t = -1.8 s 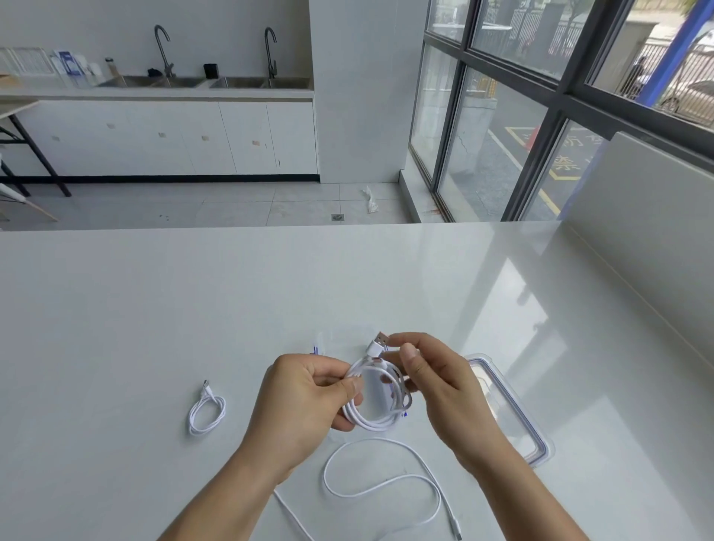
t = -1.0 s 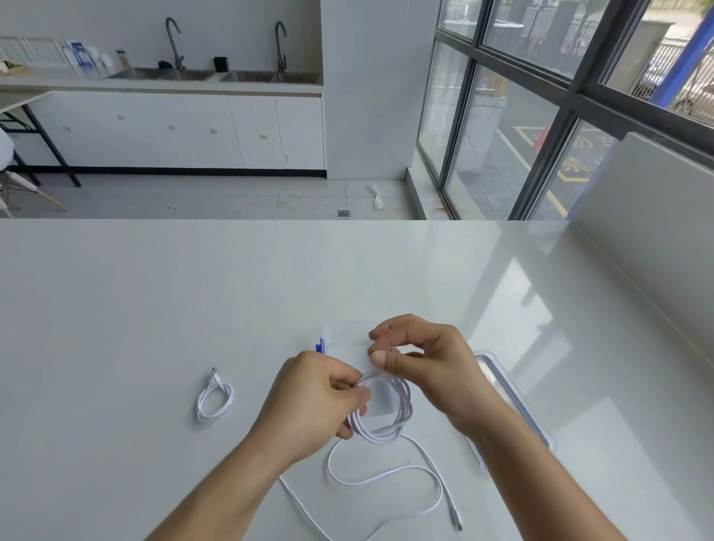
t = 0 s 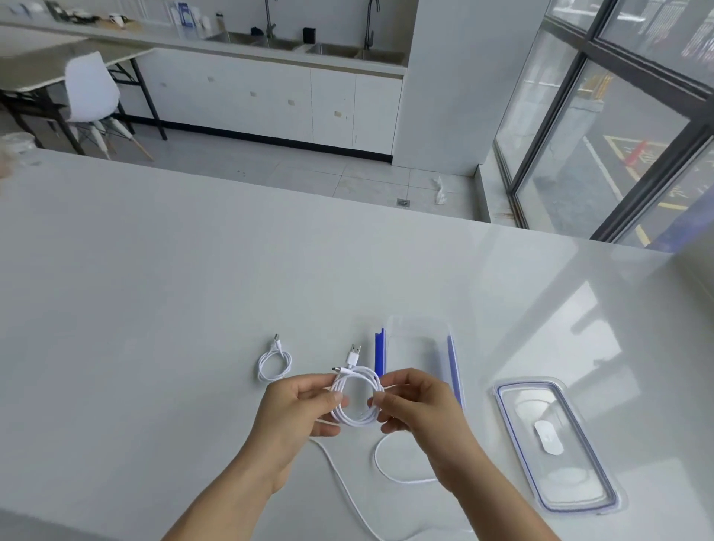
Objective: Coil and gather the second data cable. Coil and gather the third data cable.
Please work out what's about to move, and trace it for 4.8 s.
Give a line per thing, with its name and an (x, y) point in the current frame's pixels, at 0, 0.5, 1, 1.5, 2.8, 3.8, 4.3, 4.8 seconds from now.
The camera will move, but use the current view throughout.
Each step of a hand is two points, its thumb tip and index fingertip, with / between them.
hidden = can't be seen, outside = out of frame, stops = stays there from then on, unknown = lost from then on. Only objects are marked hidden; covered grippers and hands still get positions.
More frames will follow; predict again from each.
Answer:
white USB data cable: (357, 394) (252, 404) (214, 409) (217, 396) (232, 403) stops
white USB data cable: (387, 476) (387, 476) (387, 476) (387, 476) (387, 476) (444, 487) (392, 458) (388, 428)
left hand: (338, 395)/(344, 381) (239, 409)/(244, 397) (204, 411)/(215, 413) (195, 419)/(190, 410) (297, 431)/(310, 412) (308, 450)/(314, 446) (368, 418)/(384, 434) (353, 356)/(374, 353)
right hand: (377, 400)/(377, 391) (282, 404)/(282, 410) (248, 408)/(242, 411) (256, 405)/(252, 413) (369, 426)/(360, 424) (361, 465)/(370, 435) (406, 405)/(392, 403) (402, 432)/(386, 435)

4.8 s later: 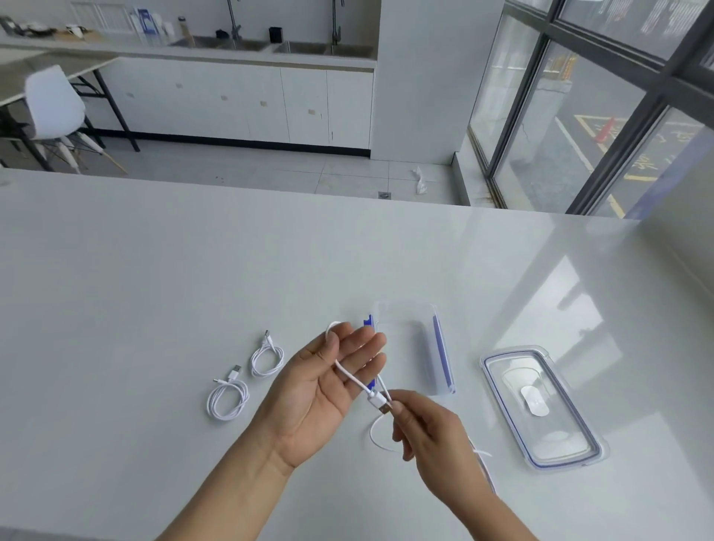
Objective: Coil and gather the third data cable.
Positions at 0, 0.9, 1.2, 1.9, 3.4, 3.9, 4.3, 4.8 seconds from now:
white USB data cable: (375, 395) (385, 402) (369, 376) (374, 386) (375, 400) (360, 342) (386, 363) (395, 376)
left hand: (339, 334)/(358, 328) (387, 349)/(411, 371) (352, 319)/(372, 313) (382, 340)/(401, 373) (339, 303)/(421, 388) (301, 287)/(383, 301) (366, 312)/(412, 341) (415, 377)/(422, 381)
right hand: (393, 404)/(378, 408) (393, 328)/(399, 338) (384, 377)/(384, 397) (393, 333)/(391, 340) (386, 308)/(399, 318) (395, 381)/(377, 384) (400, 392)/(398, 390) (415, 334)/(399, 336)

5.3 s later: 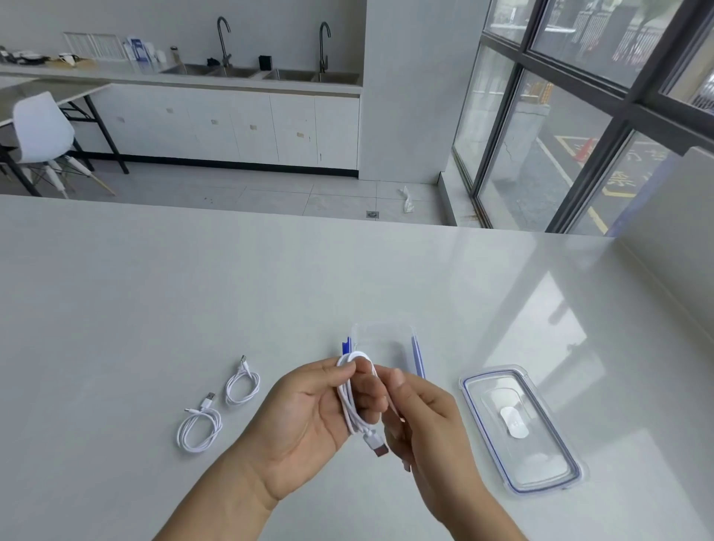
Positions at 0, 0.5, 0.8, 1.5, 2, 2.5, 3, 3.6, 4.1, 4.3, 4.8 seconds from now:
white USB data cable: (358, 396) (362, 390) (379, 383) (385, 371) (380, 356) (384, 366) (388, 438) (397, 399) (391, 399) (383, 395) (399, 397)
left hand: (358, 367)/(377, 373) (366, 375)/(384, 372) (366, 375)/(378, 375) (366, 361)/(378, 369) (359, 344)/(372, 349) (373, 372)/(379, 368) (382, 415)/(395, 421) (379, 381)/(396, 388) (372, 380)/(388, 386) (362, 377)/(375, 383) (379, 388)/(391, 389)
right hand: (387, 378)/(360, 373) (381, 379)/(365, 359) (397, 369)/(385, 353) (412, 393)/(408, 385) (394, 402)/(392, 382) (405, 372)/(410, 376) (401, 412)/(407, 412) (400, 399)/(391, 394) (394, 396)/(383, 389) (431, 375)/(417, 383) (426, 369)/(429, 379)

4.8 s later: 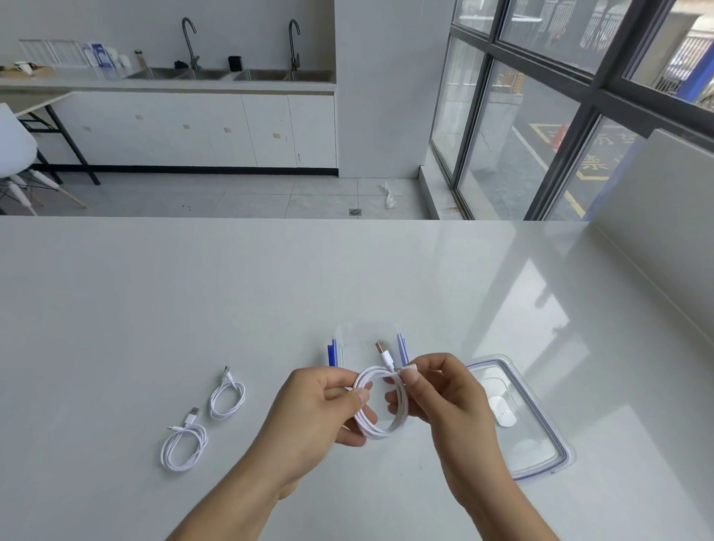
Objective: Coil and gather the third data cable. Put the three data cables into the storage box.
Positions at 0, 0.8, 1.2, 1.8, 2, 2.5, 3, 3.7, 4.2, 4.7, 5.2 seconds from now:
white USB data cable: (183, 445) (183, 445) (183, 445) (183, 445) (183, 445) (183, 445) (183, 445) (169, 450) (175, 437) (224, 400) (264, 383)
white USB data cable: (380, 399) (363, 395) (370, 398) (359, 396) (348, 389) (306, 376) (291, 376) (286, 380) (292, 378) (344, 364) (377, 348)
left hand: (360, 391)/(373, 391) (350, 380)/(360, 370) (351, 388)/(359, 389) (335, 392)/(348, 394) (311, 400)/(324, 393) (181, 443)/(188, 442) (161, 449)/(139, 459) (158, 466)/(156, 470) (165, 455)/(169, 457) (213, 414)/(215, 409) (247, 396)/(251, 393)
right hand: (406, 369)/(409, 379) (380, 391)/(374, 374) (380, 390)/(376, 380) (377, 384)/(368, 383) (367, 380)/(357, 378) (325, 369)/(314, 370) (308, 368)/(298, 371) (305, 372)/(294, 373) (309, 372)/(299, 374) (363, 360)/(354, 359) (395, 345)/(387, 347)

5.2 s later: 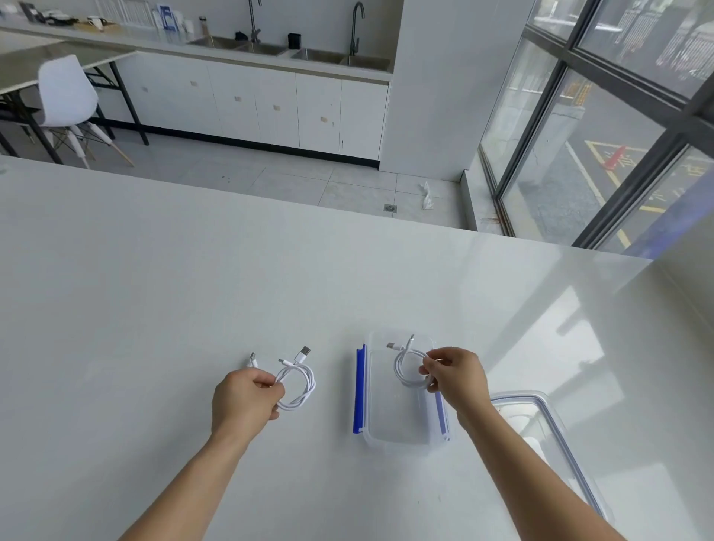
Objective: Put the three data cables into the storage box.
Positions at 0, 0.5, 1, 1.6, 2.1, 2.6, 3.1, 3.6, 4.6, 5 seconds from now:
white USB data cable: (295, 384) (299, 386) (312, 389) (338, 387) (396, 401) (405, 404) (389, 420) (392, 422) (387, 417) (387, 417)
white USB data cable: (413, 365) (392, 359) (390, 368) stops
left hand: (274, 391)/(277, 388) (278, 391)/(282, 389) (293, 394)/(296, 393) (318, 392)/(321, 391) (381, 400)/(377, 397) (371, 409)/(367, 368) (366, 410)/(366, 373) (367, 409)/(366, 371) (218, 404)/(199, 384) (218, 405)/(199, 385)
right hand: (432, 365)/(423, 366) (413, 351)/(407, 353) (417, 364)/(410, 366) (407, 359)/(406, 368) (408, 404)/(406, 414) (413, 394)/(421, 401) (407, 408)/(408, 409) (411, 410)/(411, 407) (319, 363)/(320, 371) (264, 374)/(277, 382)

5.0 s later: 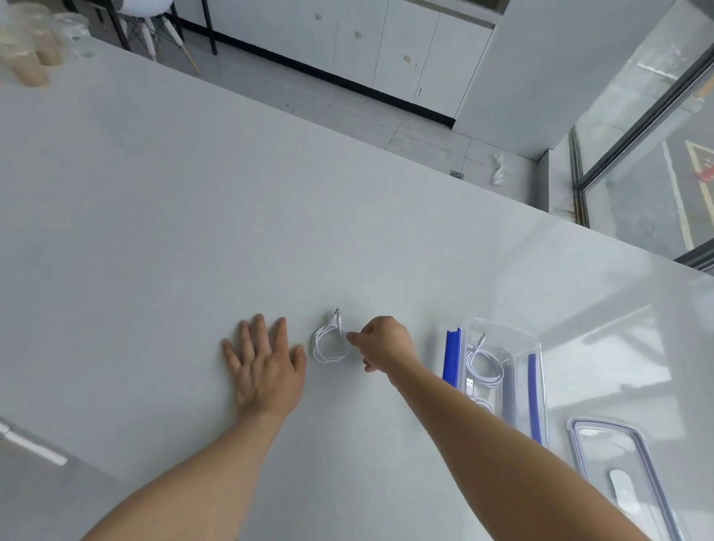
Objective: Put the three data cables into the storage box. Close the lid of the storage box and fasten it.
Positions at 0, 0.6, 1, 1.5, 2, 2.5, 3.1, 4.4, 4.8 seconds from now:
small coiled white data cable: (330, 340) (332, 341) (356, 340) (496, 359) (485, 364) (475, 369) stops
left hand: (295, 352)/(278, 327) (295, 350)/(277, 323) (308, 355)/(295, 326) (309, 360)/(302, 328) (306, 360)/(300, 328) (301, 357)/(300, 327) (302, 359)/(301, 328) (460, 388)/(460, 393) (463, 388)/(470, 389)
right hand: (350, 334)/(361, 346) (354, 347)/(353, 348) (380, 349)/(378, 352) (519, 372)/(521, 379) (511, 378)/(502, 383) (494, 375)/(493, 379) (492, 369)/(495, 370) (580, 493)/(596, 498) (628, 514)/(617, 508)

